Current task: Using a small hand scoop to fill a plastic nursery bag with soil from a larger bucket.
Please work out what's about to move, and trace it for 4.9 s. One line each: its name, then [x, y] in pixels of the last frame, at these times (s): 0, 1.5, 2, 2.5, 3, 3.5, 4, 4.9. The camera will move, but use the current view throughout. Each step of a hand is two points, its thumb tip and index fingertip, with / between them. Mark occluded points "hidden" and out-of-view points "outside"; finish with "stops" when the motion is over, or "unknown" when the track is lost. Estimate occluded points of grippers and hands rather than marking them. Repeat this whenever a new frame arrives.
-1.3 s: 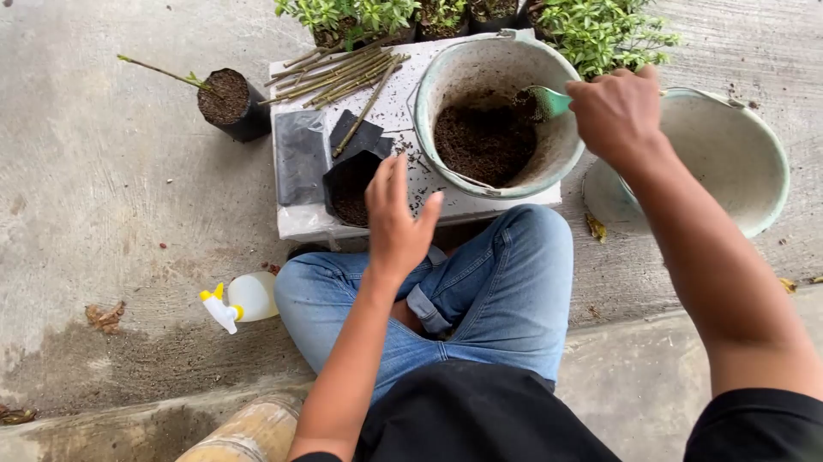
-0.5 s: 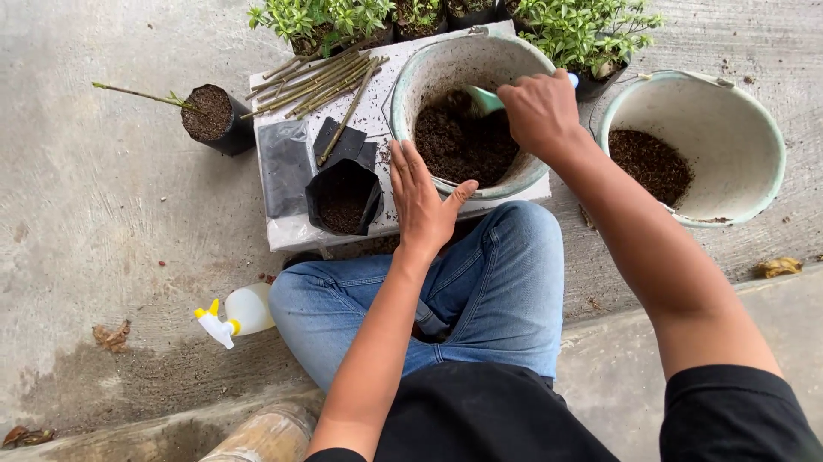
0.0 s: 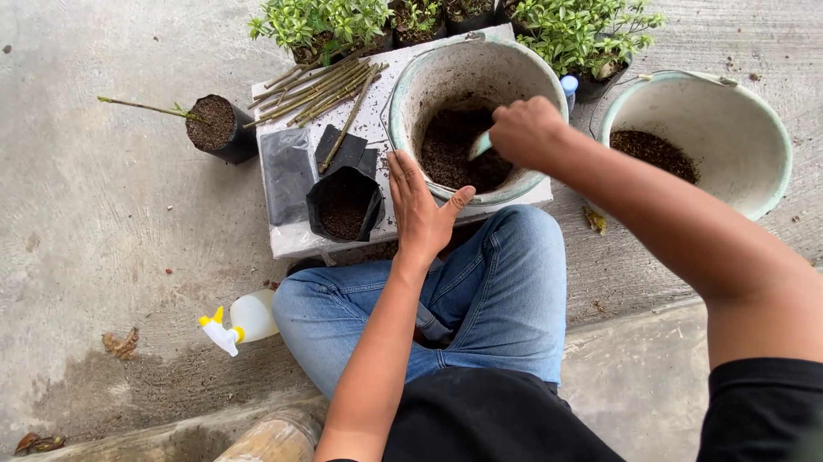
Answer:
mint green hand scoop: [482, 144] [473, 127] [498, 167] [445, 139] [501, 91] [448, 137] [433, 145] [463, 99]
left hand: [477, 187]/[399, 150] [481, 200]/[390, 150] [485, 198]/[392, 149] [481, 200]/[394, 148] [481, 197]/[391, 158] [482, 202]/[392, 152] stops
right hand: [515, 138]/[519, 141] [492, 126]/[504, 133] [518, 147]/[530, 157] [473, 139]/[485, 143] [542, 83]/[563, 100] [473, 137]/[478, 132] [447, 148]/[453, 141] [493, 92]/[496, 76]

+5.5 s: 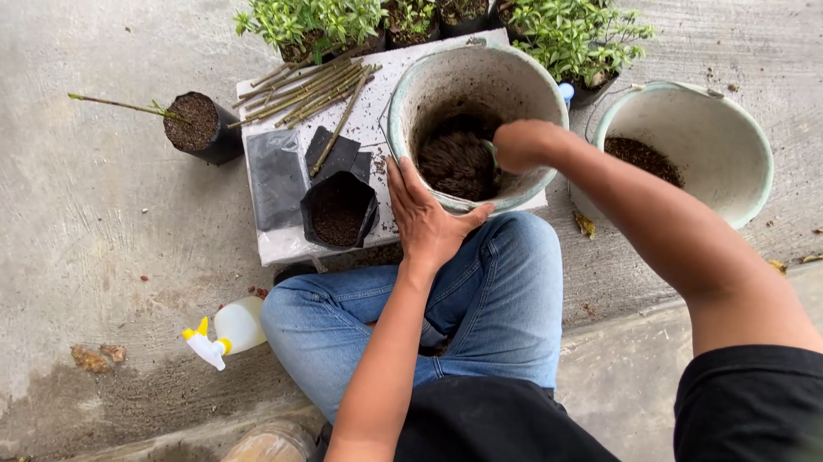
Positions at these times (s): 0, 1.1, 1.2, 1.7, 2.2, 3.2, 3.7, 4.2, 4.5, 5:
mint green hand scoop: [490, 151] [465, 138] [487, 124] [465, 175] [503, 136] [448, 136] [494, 125] [490, 162] [510, 125] [472, 139]
right hand: [507, 160]/[513, 163] [484, 148]/[490, 145] [519, 127]/[526, 142] [488, 169]/[494, 168] [517, 125]/[561, 143] [476, 143]/[473, 137] [512, 131]/[524, 135] [485, 154]/[502, 169] [539, 135]/[547, 138] [486, 138]/[487, 129]

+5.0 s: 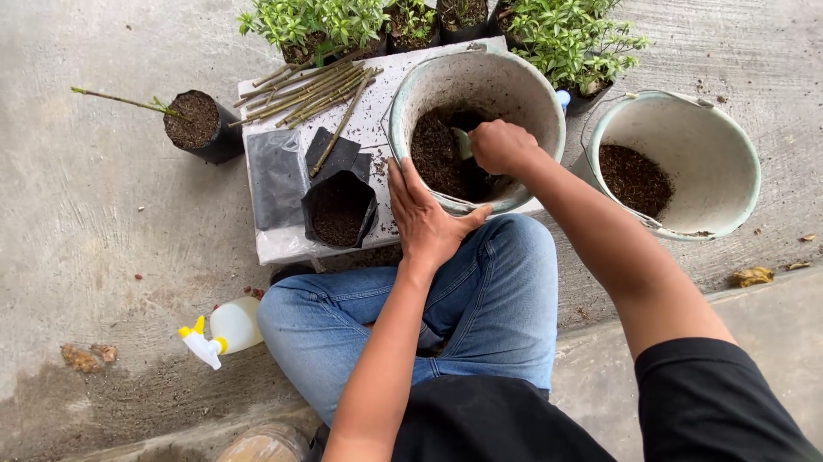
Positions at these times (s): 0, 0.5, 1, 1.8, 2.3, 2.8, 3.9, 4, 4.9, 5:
mint green hand scoop: [464, 142] [462, 156] [480, 140] [425, 189] [363, 213] [370, 198] [376, 201] [382, 209] [358, 204] [358, 203]
left hand: [491, 213]/[404, 154] [491, 212]/[404, 155] [454, 197]/[393, 158] [309, 209]/[289, 217] [310, 215]/[309, 229] [311, 214]/[311, 228] [315, 212]/[320, 225] [316, 211]/[319, 225] [315, 213]/[314, 235] [316, 214]/[312, 238]
right hand: [477, 141]/[479, 134] [465, 150]/[465, 144] [491, 137]/[481, 131] [442, 199]/[429, 174] [376, 220]/[372, 199] [384, 211]/[384, 187] [393, 212]/[388, 204] [398, 216]/[397, 209] [402, 213]/[380, 215] [405, 207]/[378, 211]

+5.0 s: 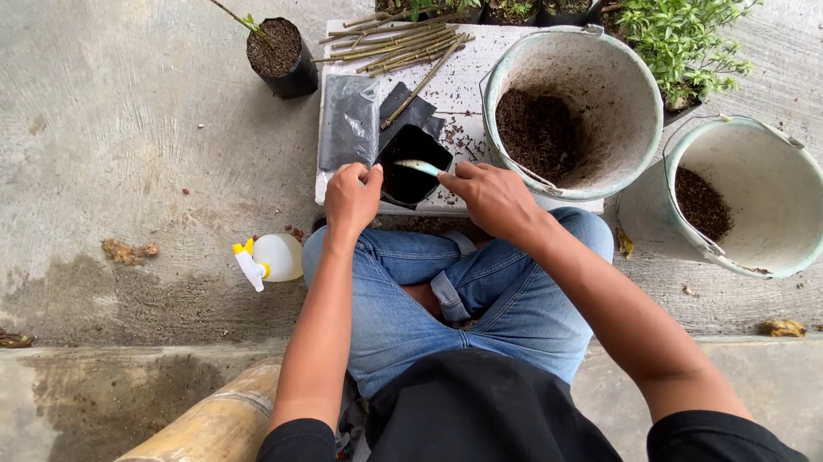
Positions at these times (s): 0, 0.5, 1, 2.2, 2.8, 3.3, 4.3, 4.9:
mint green hand scoop: [423, 167] [423, 189] [415, 186] [422, 185] [430, 171] [416, 180] [601, 123] [562, 125]
left hand: [377, 170]/[368, 193] [378, 177]/[366, 200] [375, 171]/[375, 198] [381, 172]/[373, 201] [378, 187]/[369, 212] [373, 186]/[371, 212] [390, 167]/[390, 142] [539, 182]/[492, 133]
right hand: [470, 181]/[441, 179] [466, 199]/[447, 201] [442, 198]/[426, 194] [457, 198]/[458, 204] [454, 182]/[447, 179] [448, 188]/[430, 187] [626, 148]/[622, 129] [590, 126]/[595, 143]

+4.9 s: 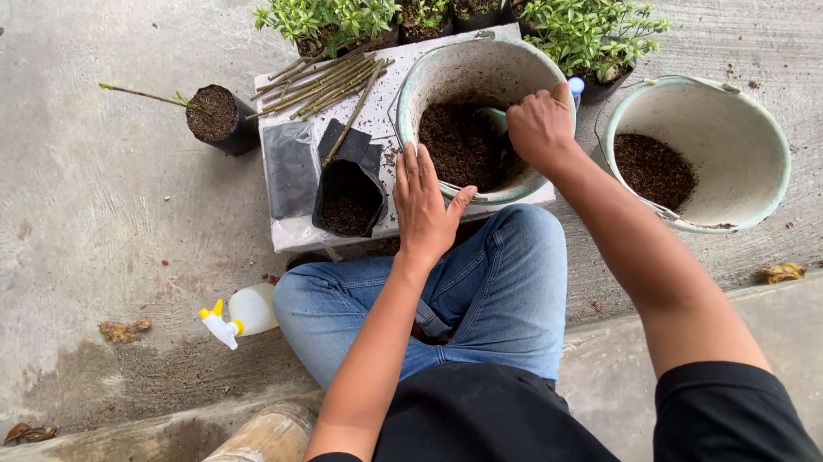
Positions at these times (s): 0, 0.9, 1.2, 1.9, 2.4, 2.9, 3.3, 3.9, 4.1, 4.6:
mint green hand scoop: [496, 121] [491, 130] [534, 127] [467, 164] [372, 206] [384, 186] [362, 180] [366, 191] [368, 196] [361, 203]
left hand: [474, 186]/[419, 147] [387, 187]/[374, 168] [317, 219]/[316, 211] [320, 203]/[321, 184] [321, 214]/[322, 185] [323, 215]/[322, 182] [332, 214]/[325, 183] [332, 216]/[324, 179] stops
right hand: [523, 116]/[532, 132] [508, 132]/[508, 131] [554, 134]/[554, 132] [483, 178]/[482, 163] [393, 211]/[386, 196] [412, 192]/[398, 181] [406, 193]/[380, 180] [405, 209]/[383, 198] [409, 211]/[386, 203] [405, 215]/[377, 207]

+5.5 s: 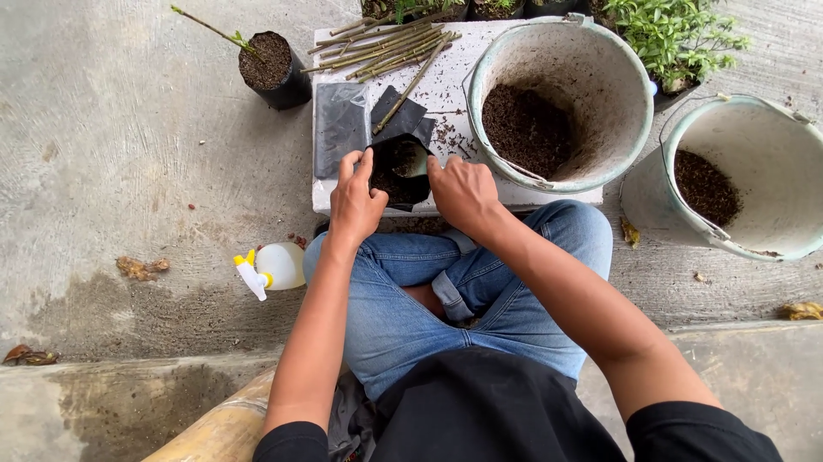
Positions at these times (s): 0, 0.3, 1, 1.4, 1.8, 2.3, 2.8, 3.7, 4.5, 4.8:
mint green hand scoop: [417, 162] [421, 174] [402, 179] [428, 167] [410, 173] [415, 164] [410, 168] [403, 159] [582, 109] [564, 96]
left hand: [371, 193]/[367, 149] [371, 193]/[367, 149] [372, 195]/[368, 147] [371, 189]/[368, 142] [368, 180]/[370, 135] [407, 205]/[392, 180] [409, 202]/[408, 195] [406, 209]/[406, 201] [494, 181]/[456, 142] [551, 173]/[484, 123]
right hand: [447, 177]/[433, 159] [449, 191]/[440, 174] [428, 193]/[414, 179] [454, 165]/[437, 164] [443, 170]/[426, 176] [449, 152]/[436, 156] [454, 155]/[438, 162] [440, 172]/[434, 176] [611, 129]/[603, 118] [593, 111]/[605, 111]

